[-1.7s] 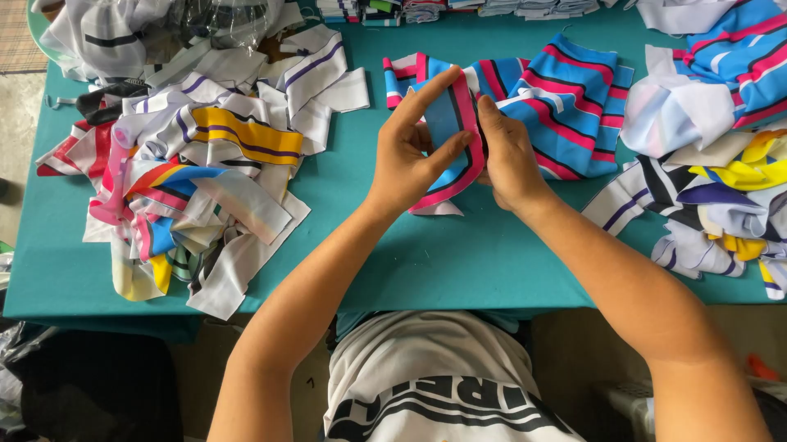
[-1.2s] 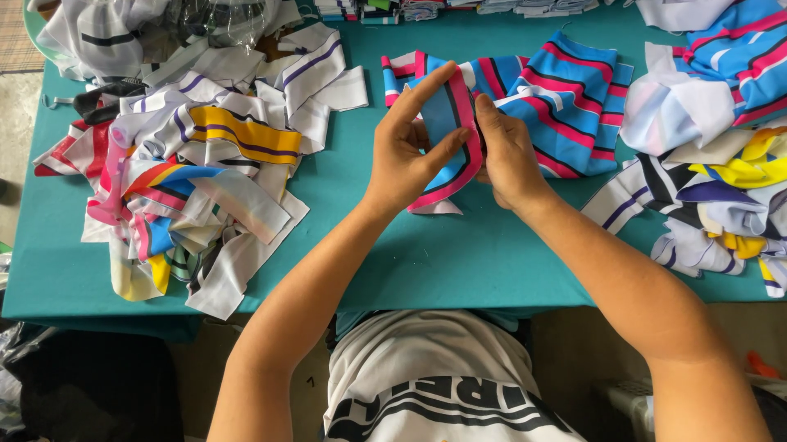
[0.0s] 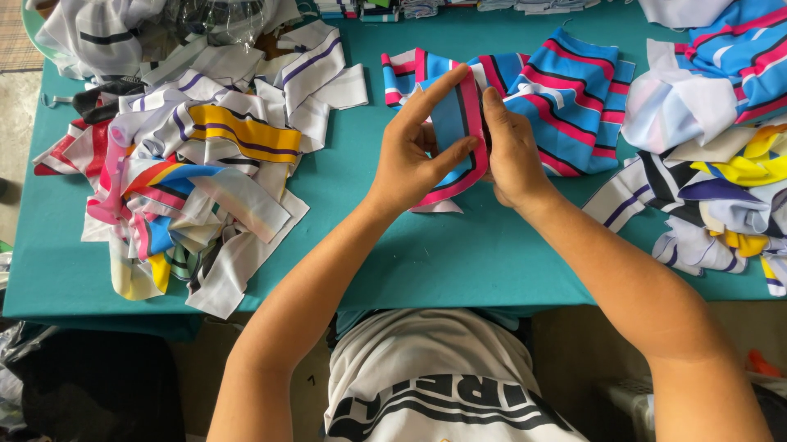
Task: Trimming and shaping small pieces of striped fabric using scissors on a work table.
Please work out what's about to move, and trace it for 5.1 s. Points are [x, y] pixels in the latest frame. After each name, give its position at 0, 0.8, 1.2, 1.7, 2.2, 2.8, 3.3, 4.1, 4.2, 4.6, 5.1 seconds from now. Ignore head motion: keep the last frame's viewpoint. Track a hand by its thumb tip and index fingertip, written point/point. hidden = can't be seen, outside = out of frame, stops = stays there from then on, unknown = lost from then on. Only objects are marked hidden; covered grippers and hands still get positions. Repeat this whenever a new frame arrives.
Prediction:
small thread snips: [487, 128] [488, 129] [491, 128] [491, 128] [493, 129] [495, 128] [496, 128] [497, 126] [496, 126] [498, 120] [495, 107]
left hand: [480, 138]/[461, 73] [483, 143]/[465, 70] [485, 148]/[469, 74] [485, 149]/[469, 75] [486, 151]/[472, 75] [486, 155]/[477, 78] [483, 158]/[480, 81] [480, 157]/[482, 82] [478, 158]/[483, 83] [479, 157]/[482, 82] [476, 154]/[477, 76]
right hand: [489, 92]/[482, 139] [490, 91]/[467, 133] [496, 89]/[468, 129] [496, 88]/[475, 134] [499, 86]/[469, 124] [503, 85]/[475, 124] [507, 84]/[493, 134] [506, 85]/[503, 142] [507, 85]/[501, 141] [507, 82]/[506, 139] [502, 81]/[508, 139]

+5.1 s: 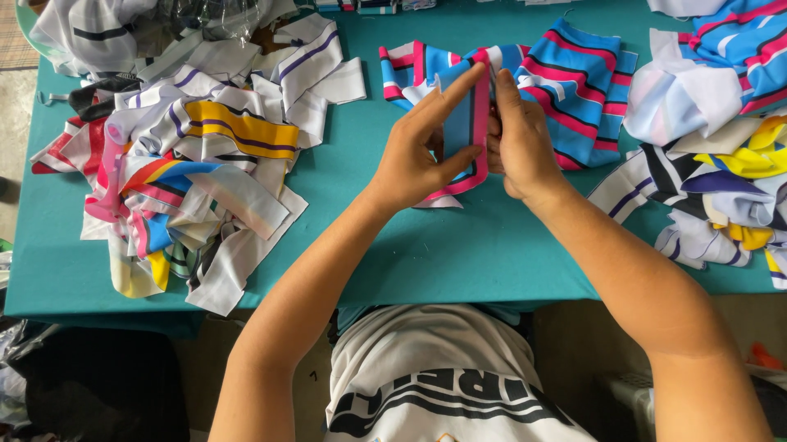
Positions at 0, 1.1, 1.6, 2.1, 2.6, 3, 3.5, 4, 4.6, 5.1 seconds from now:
blue and pink striped fabric strip: [465, 125] [474, 123] [420, 136] [462, 115] [454, 120] [444, 119] [445, 124] [441, 142] [437, 138] [446, 124]
small thread snips: [494, 101] [542, 69] [472, 132] [525, 71] [507, 89] [497, 97] [488, 102] [488, 103] [492, 97] [501, 97]
left hand: [476, 149]/[476, 70] [464, 110]/[447, 138] [398, 74]/[417, 65] [428, 87]/[450, 118] [451, 103]/[441, 131] [437, 101]/[435, 67] [458, 118]/[459, 76] [444, 111]/[457, 80] [449, 111]/[460, 86] [467, 130]/[464, 69]
right hand: [501, 74]/[508, 134] [506, 77]/[504, 77] [441, 155]/[441, 157] [486, 89]/[482, 71] [463, 109]/[465, 80] [460, 116]/[466, 113] [458, 115]/[462, 111] [457, 120]/[459, 116] [459, 115]/[465, 114] [466, 116]/[482, 130]

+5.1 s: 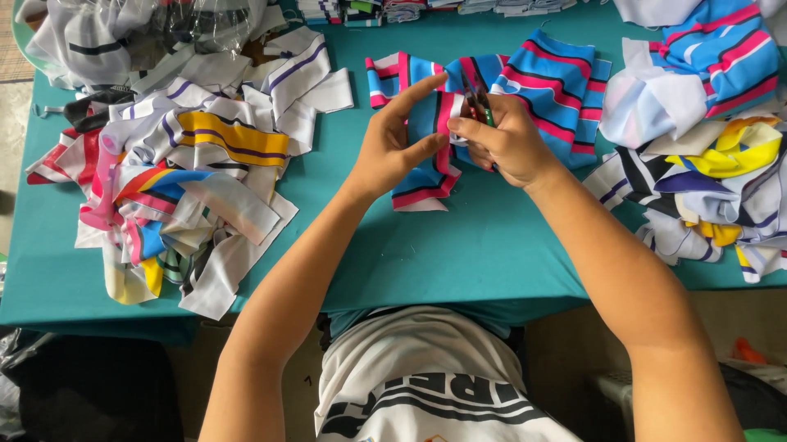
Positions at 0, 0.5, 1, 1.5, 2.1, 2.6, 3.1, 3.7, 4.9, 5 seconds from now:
blue and pink striped fabric strip: [429, 130] [429, 142] [417, 138] [427, 140] [427, 125] [434, 119] [436, 114] stops
small thread snips: [480, 104] [494, 96] [598, 44] [538, 68] [464, 108] stops
left hand: [448, 135]/[445, 79] [433, 124]/[447, 84] [396, 86]/[408, 67] [433, 115]/[430, 71] [427, 107]/[408, 49] [450, 125]/[433, 60] [452, 123]/[433, 58] [454, 126]/[435, 58] stops
right hand: [449, 122]/[463, 135] [461, 119]/[454, 109] [556, 45]/[555, 48] [519, 55]/[506, 67] [475, 97]/[464, 137] [470, 102]/[479, 145] stops

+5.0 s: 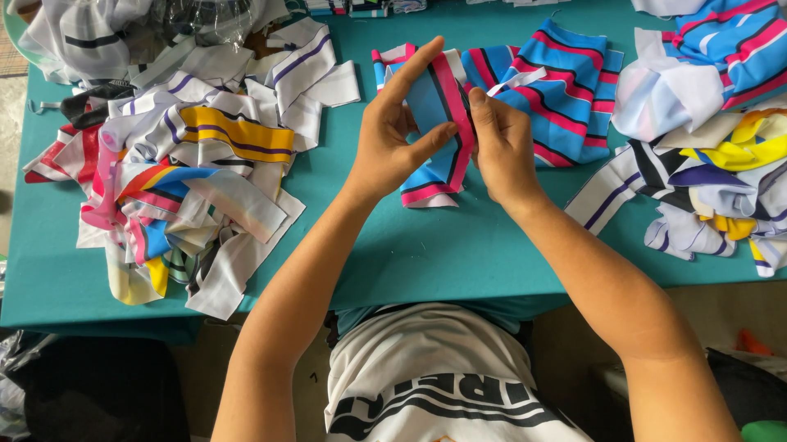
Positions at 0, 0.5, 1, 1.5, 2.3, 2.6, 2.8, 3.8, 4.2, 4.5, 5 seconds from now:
blue and pink striped fabric strip: [443, 108] [445, 109] [447, 113] [448, 117] [451, 118] [452, 118] [453, 120] [454, 120] [457, 121] [444, 116] [461, 131]
small thread snips: [467, 102] [468, 103] [470, 104] [474, 105] [477, 107] [476, 108] [479, 109] [479, 109] [483, 109] [481, 109] [502, 82]
left hand: [460, 124]/[437, 47] [462, 125]/[440, 49] [464, 132]/[443, 51] [467, 133]/[451, 53] [468, 142]/[458, 58] [471, 141]/[457, 56] [472, 145]/[460, 59] [472, 148]/[462, 57] [476, 149]/[467, 58] [470, 137]/[446, 46] [473, 176]/[470, 61]
right hand: [476, 95]/[485, 140] [477, 95]/[485, 139] [478, 94]/[486, 138] [480, 93]/[488, 137] [485, 92]/[490, 135] [484, 91]/[490, 135] [487, 90]/[491, 135] [487, 89]/[490, 135] [492, 87]/[490, 133] [501, 75]/[471, 124] [471, 90]/[485, 107]

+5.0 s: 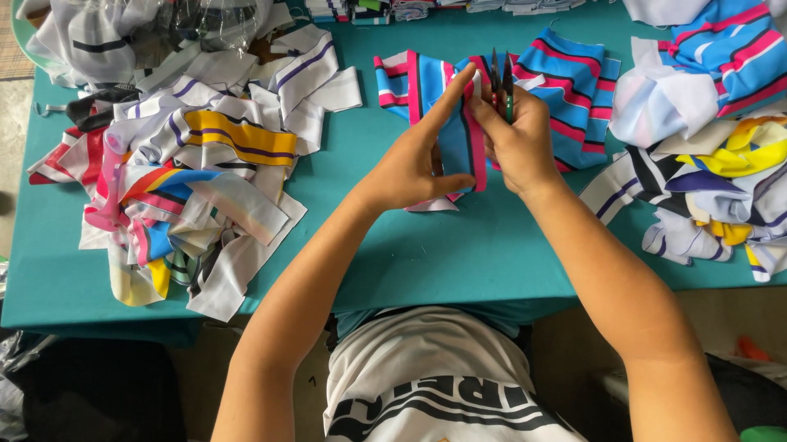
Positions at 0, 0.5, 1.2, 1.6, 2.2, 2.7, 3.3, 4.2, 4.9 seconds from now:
blue and pink striped fabric strip: [461, 138] [452, 133] [438, 136] [425, 134] [432, 128] [427, 112] [433, 113] stops
small thread snips: [502, 90] [499, 94] [482, 108] [518, 88] [555, 76] [479, 114] [465, 118] stops
left hand: [472, 182]/[470, 69] [434, 95]/[427, 71] [433, 96]/[429, 112] [402, 84]/[370, 34] [431, 111]/[419, 50] [439, 122]/[412, 35] [455, 127]/[432, 51] [452, 127]/[426, 45] [460, 131]/[436, 47]
right hand: [471, 97]/[484, 114] [470, 117]/[482, 131] [452, 124]/[465, 130] [484, 99]/[485, 110] [536, 62]/[517, 73] [493, 99]/[474, 157] [470, 105]/[481, 155] stops

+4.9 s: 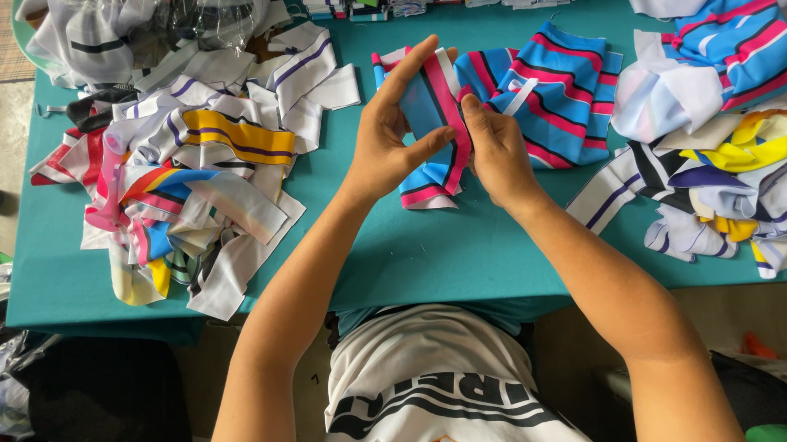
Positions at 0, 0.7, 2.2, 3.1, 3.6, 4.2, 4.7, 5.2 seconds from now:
blue and pink striped fabric strip: [435, 110] [441, 115] [448, 120] [449, 120] [451, 122] [454, 127] stops
small thread snips: [462, 110] [466, 109] [472, 108] [473, 107] [475, 107] stops
left hand: [459, 128]/[433, 43] [462, 133]/[441, 51] [469, 143]/[453, 58] [471, 145]/[456, 57] [473, 149]/[461, 60] [475, 153]/[466, 66] stops
right hand: [468, 102]/[481, 147] [471, 98]/[480, 145] [478, 95]/[488, 145] [481, 94]/[488, 144] [482, 94]/[485, 142] [486, 92]/[483, 141] [488, 89]/[483, 142] [492, 90]/[477, 138]

